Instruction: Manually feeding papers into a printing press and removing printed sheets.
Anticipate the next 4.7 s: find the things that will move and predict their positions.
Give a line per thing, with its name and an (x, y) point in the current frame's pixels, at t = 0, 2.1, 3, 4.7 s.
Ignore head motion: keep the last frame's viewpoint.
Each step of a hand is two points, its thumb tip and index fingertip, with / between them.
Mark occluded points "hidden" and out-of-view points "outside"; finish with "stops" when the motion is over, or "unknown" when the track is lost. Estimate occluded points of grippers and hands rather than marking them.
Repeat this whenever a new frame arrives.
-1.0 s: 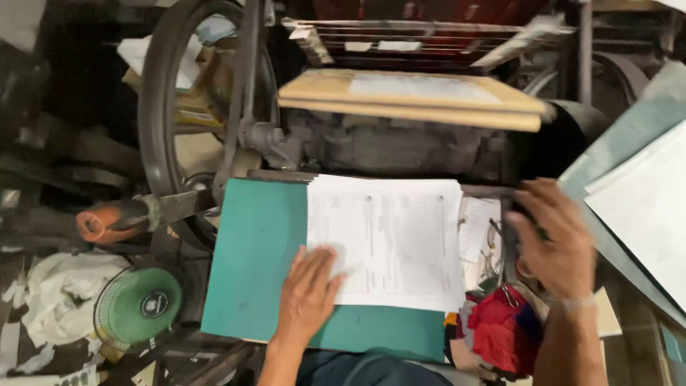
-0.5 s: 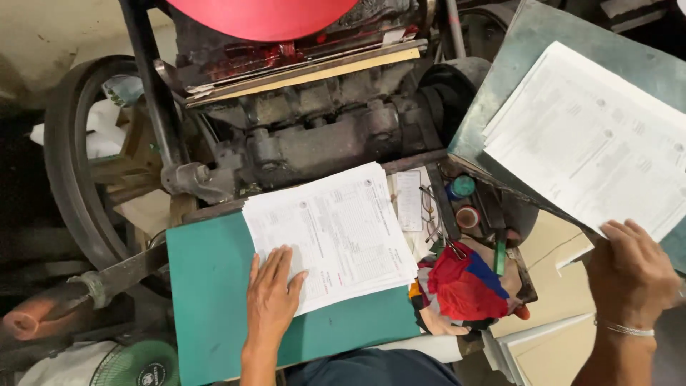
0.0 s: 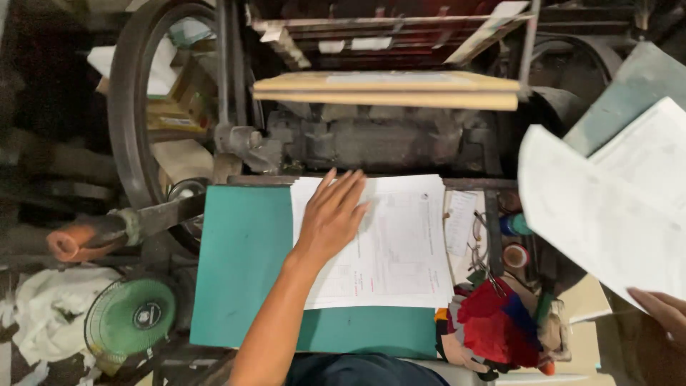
white printed form sheet: (607, 221) hidden (360, 211) (383, 238)
white printed form sheet: (650, 155) hidden (392, 109) (397, 111)
left hand: (368, 203)/(362, 177) (346, 234)/(341, 214) (312, 268)/(318, 246) (376, 169)/(368, 134)

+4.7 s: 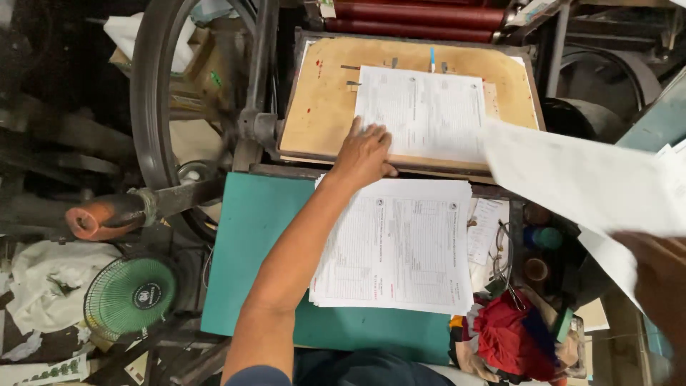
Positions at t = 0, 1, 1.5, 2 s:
white printed form sheet: (420, 114) (384, 246) stops
white printed form sheet: (592, 180) hidden hidden (410, 107)
white printed form sheet: hidden (654, 249) (618, 219) (586, 193)
left hand: (393, 172)/(388, 136) (341, 305)/(333, 288) (344, 297)/(336, 281) (396, 162)/(381, 123)
right hand: (617, 250)/(614, 242) (590, 314)/(670, 299) unknown

